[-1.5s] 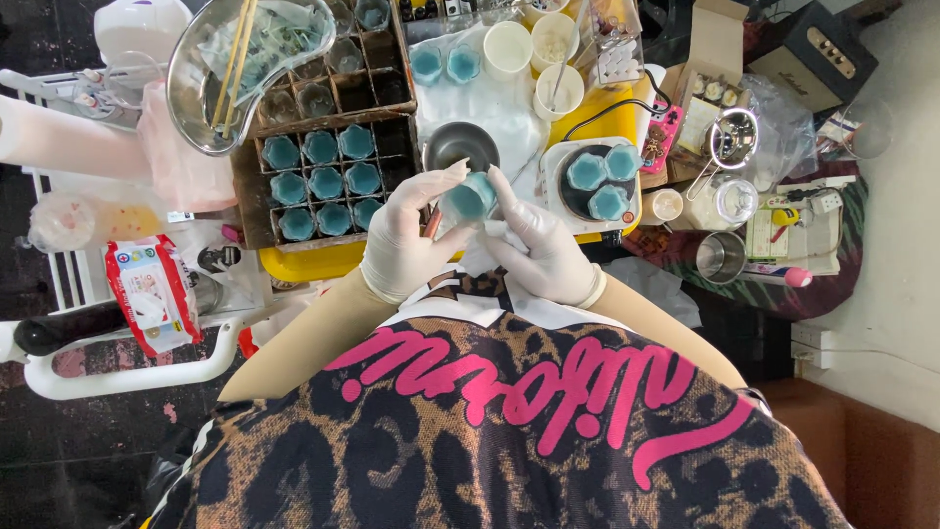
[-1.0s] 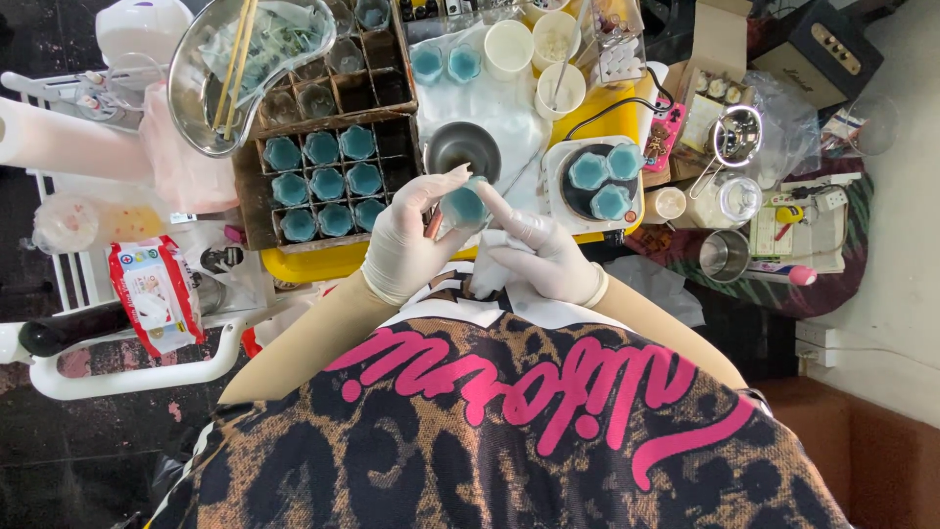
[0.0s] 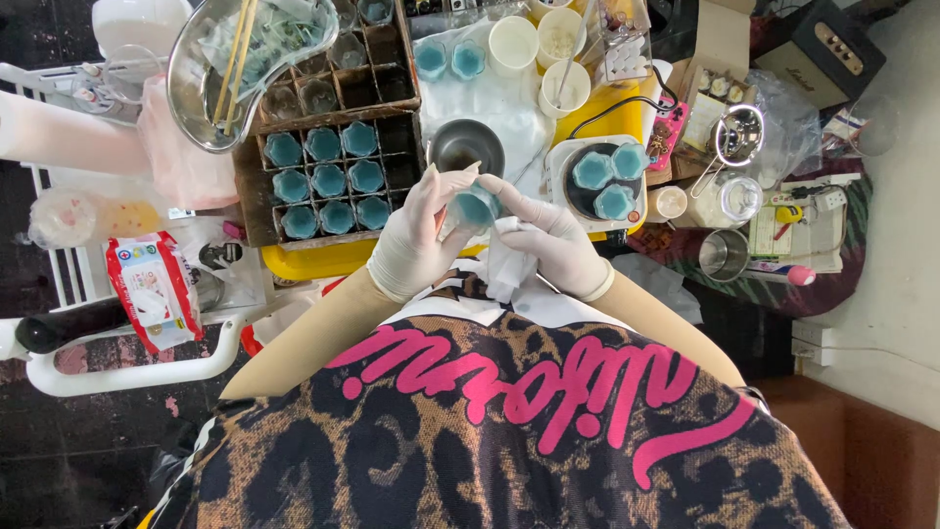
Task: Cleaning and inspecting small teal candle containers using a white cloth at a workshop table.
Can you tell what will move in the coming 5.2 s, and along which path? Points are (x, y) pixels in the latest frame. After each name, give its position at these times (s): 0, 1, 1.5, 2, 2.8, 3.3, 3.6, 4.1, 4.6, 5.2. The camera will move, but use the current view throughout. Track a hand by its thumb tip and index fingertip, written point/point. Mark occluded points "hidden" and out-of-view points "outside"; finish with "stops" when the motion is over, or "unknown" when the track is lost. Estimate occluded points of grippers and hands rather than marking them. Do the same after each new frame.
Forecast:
teal candle in small glass: (473, 207) (474, 199) (480, 201) (471, 187) (445, 154) (458, 149) stops
white cloth: (508, 260) (516, 255) (513, 254) (509, 265) (514, 256) (511, 227) (519, 232) (509, 250) (518, 232) (524, 231)
left hand: (475, 222)/(435, 163) (475, 222)/(438, 178) (473, 216)/(453, 197) (476, 208)/(452, 189) (459, 177)/(399, 105) (465, 170)/(426, 103) stops
right hand: (511, 241)/(487, 183) (543, 230)/(512, 181) (516, 241)/(495, 184) (511, 251)/(486, 199) (513, 225)/(520, 165) (512, 239)/(503, 183) (517, 246)/(506, 193) (502, 239)/(496, 190) (512, 238)/(505, 186) (520, 248)/(503, 193)

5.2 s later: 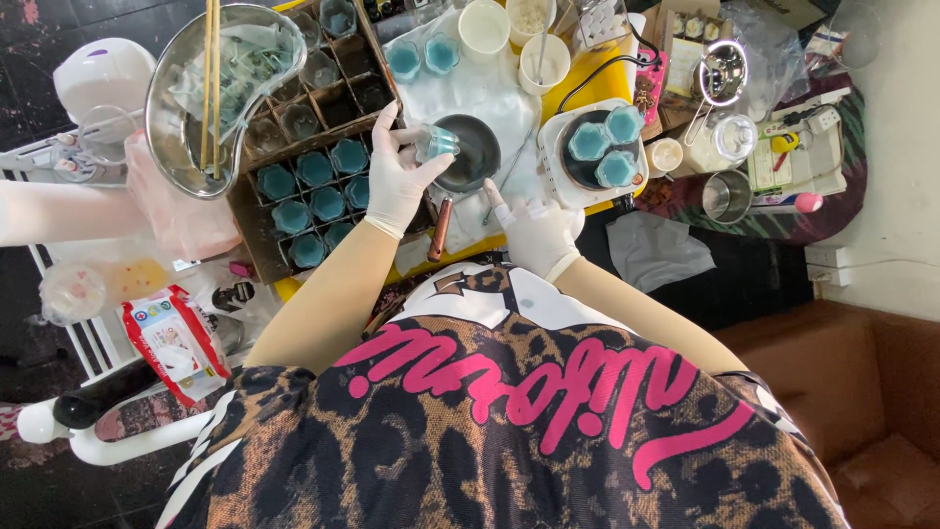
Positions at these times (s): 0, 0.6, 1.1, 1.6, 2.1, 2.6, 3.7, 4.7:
teal candle in small glass: (436, 144) (445, 175) (435, 175) (430, 182) (420, 189) (433, 202) (455, 180) (485, 183)
white cloth: (517, 213) (521, 196) (449, 170) (465, 161) (493, 172) (459, 184) (482, 157) (482, 177)
left hand: (446, 161)/(398, 104) (457, 205)/(416, 124) (442, 207)/(379, 119) (446, 209)/(428, 132) (410, 212)/(390, 118) (438, 228)/(404, 125) (471, 212)/(415, 139) (437, 188)/(401, 147)
right hand: (516, 231)/(490, 179) (522, 194)/(534, 129) (463, 226)/(455, 140) (472, 220)/(451, 219) (526, 173)/(516, 138) (460, 218)/(449, 182) (477, 206)/(456, 162) (486, 218)/(480, 169)

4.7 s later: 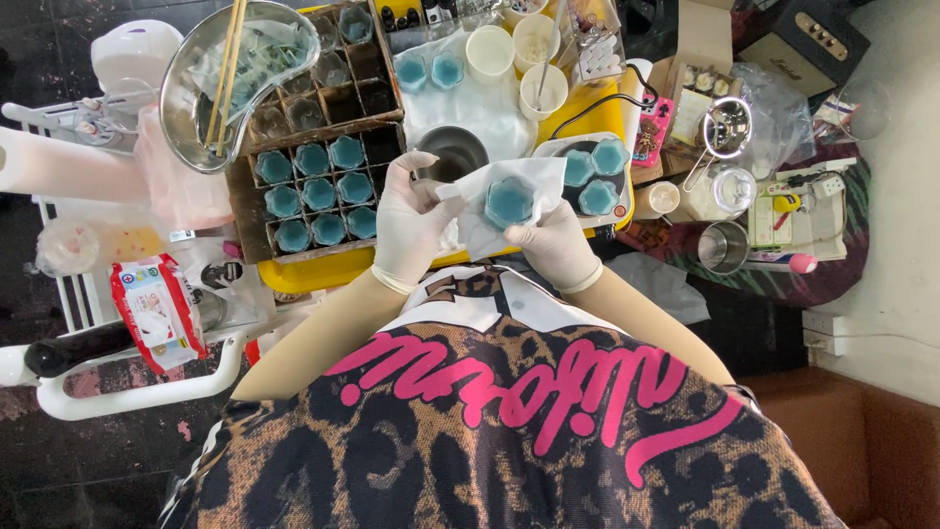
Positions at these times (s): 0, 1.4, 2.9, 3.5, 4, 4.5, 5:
teal candle in small glass: (508, 201) (488, 218) (425, 107) (425, 105) (422, 118) stops
white cloth: (507, 195) (522, 229) (555, 207) (549, 209) (536, 206) (503, 197) (503, 206)
left hand: (463, 201)/(433, 159) (504, 253)/(468, 150) (446, 116)/(394, 58) (444, 120)/(397, 62) (422, 123)/(385, 87) (358, 181)/(326, 163) (364, 178)/(324, 164)
right hand: (507, 233)/(505, 187) (506, 255)/(520, 223) (576, 203)/(567, 183) (571, 208)/(562, 189) (559, 201)/(551, 185) (523, 201)/(512, 187) (531, 218)/(512, 196)

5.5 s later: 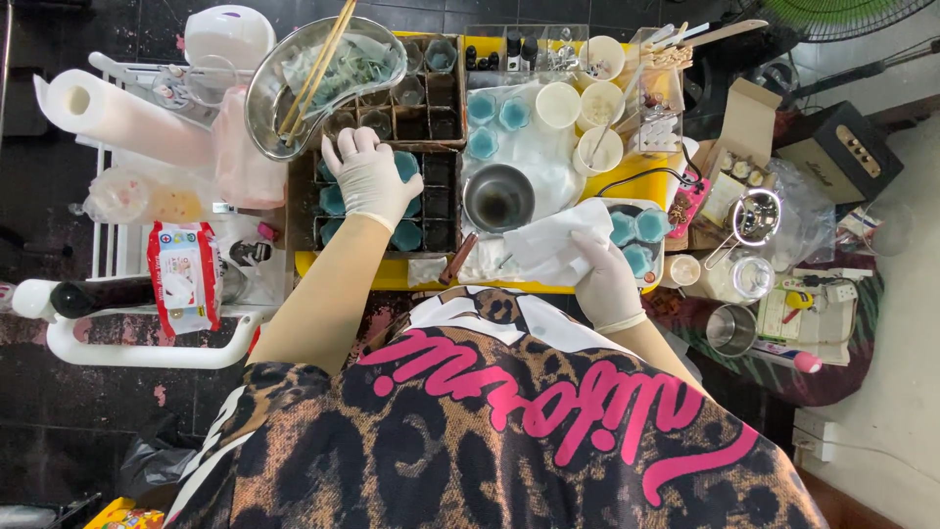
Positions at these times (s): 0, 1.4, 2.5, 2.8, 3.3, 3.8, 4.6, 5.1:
teal candle in small glass: (402, 166) (515, 211) (505, 215) (497, 195) (499, 184) (507, 196) (523, 228) (543, 252)
white cloth: (555, 244) (543, 281) (540, 264) (566, 268) (531, 266) (538, 271) (578, 245) (561, 221)
left hand: (419, 180)/(388, 163) (526, 242)/(517, 189) (516, 238)/(513, 190) (513, 217)/(499, 175) (517, 201)/(504, 176) (523, 214)/(511, 186) (532, 265)/(536, 212) (550, 286)/(556, 235)
right hand: (575, 247)/(565, 232) (541, 287)/(547, 204) (540, 273)/(534, 207) (564, 276)/(560, 213) (524, 279)/(549, 222) (535, 289)/(554, 233) (592, 243)/(584, 236) (586, 226)/(534, 214)

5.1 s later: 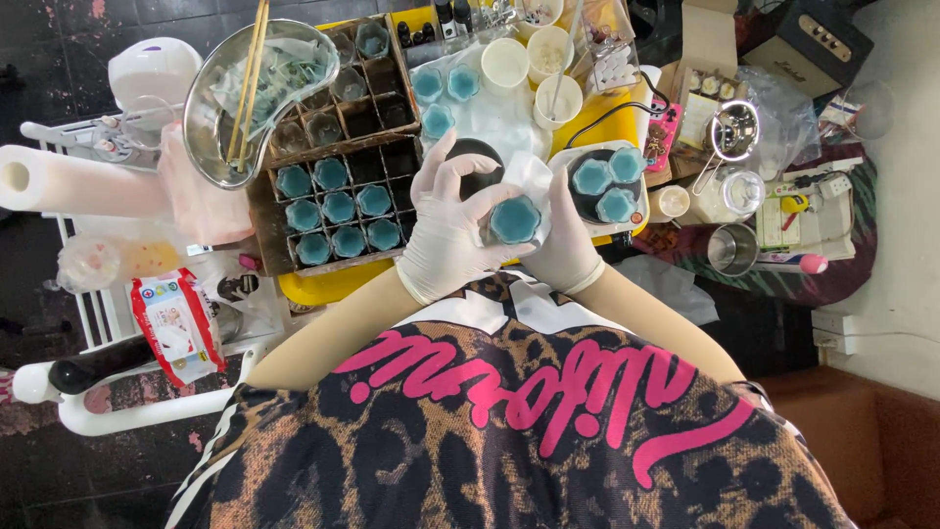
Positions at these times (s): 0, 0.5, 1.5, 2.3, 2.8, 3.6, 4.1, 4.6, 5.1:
teal candle in small glass: (513, 220) (509, 223) (498, 204) (463, 191) (454, 218) (469, 203) (474, 200) (472, 194) (437, 162)
white cloth: (526, 184) (513, 199) (522, 231) (519, 216) (532, 247) (507, 247) (501, 249) (497, 246) (514, 243)
left hand: (527, 253)/(519, 200) (525, 252)/(511, 195) (503, 245)/(502, 185) (474, 229)/(461, 152) (413, 206)/(458, 195) (451, 197)/(461, 185) (459, 201)/(466, 183) (461, 197)/(466, 180) (420, 157)/(432, 153)
right hand: (552, 183)/(498, 183) (563, 173)/(495, 187) (485, 260)/(482, 228) (554, 214)/(521, 197) (525, 223)/(486, 182) (506, 233)/(483, 172) (498, 242)/(483, 165) (490, 244)/(483, 165) (509, 240)/(517, 169)

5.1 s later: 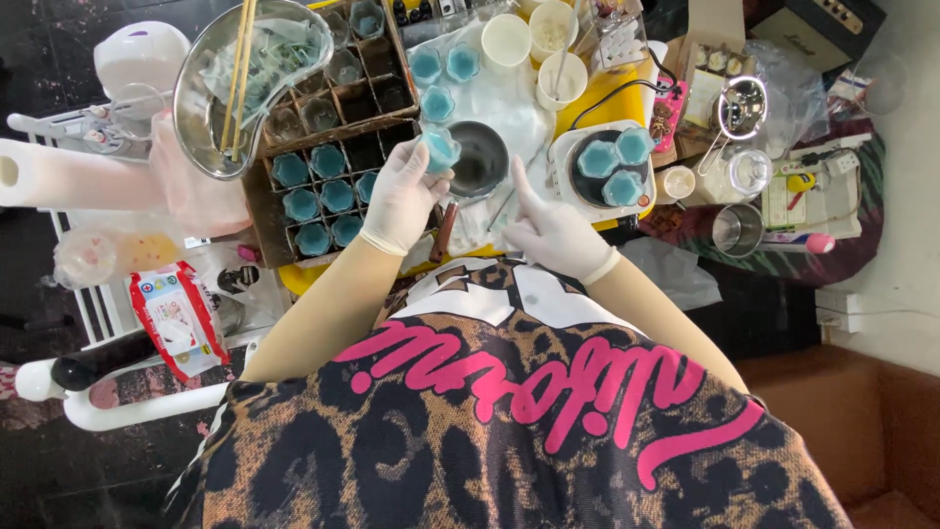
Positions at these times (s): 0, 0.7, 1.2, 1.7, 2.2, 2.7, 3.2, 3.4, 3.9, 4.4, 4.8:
teal candle in small glass: (436, 151) (444, 147) (444, 147) (439, 143) (439, 154) (462, 188) (461, 186) (463, 184) (413, 151) stops
white cloth: (517, 235) (520, 230) (522, 225) (512, 230) (557, 242) (501, 224) (508, 224) (501, 229) (510, 210) (489, 221) (505, 231)
left hand: (418, 146)/(431, 143) (428, 140)/(437, 143) (428, 137)/(438, 140) (422, 136)/(432, 139) (411, 146)/(431, 140) (430, 184)/(454, 168) (455, 203)/(449, 171) (460, 204)/(450, 172) (399, 155)/(401, 144) (407, 150)/(411, 145) (406, 150)/(410, 146)
right hand: (511, 231)/(520, 158) (509, 232)/(512, 175) (516, 238)/(522, 182) (502, 238)/(508, 175) (532, 220)/(528, 170) (502, 255)/(479, 157) (499, 253)/(483, 159) (494, 256)/(482, 158) (506, 225)/(504, 148) (489, 231)/(488, 164) (510, 240)/(507, 172)

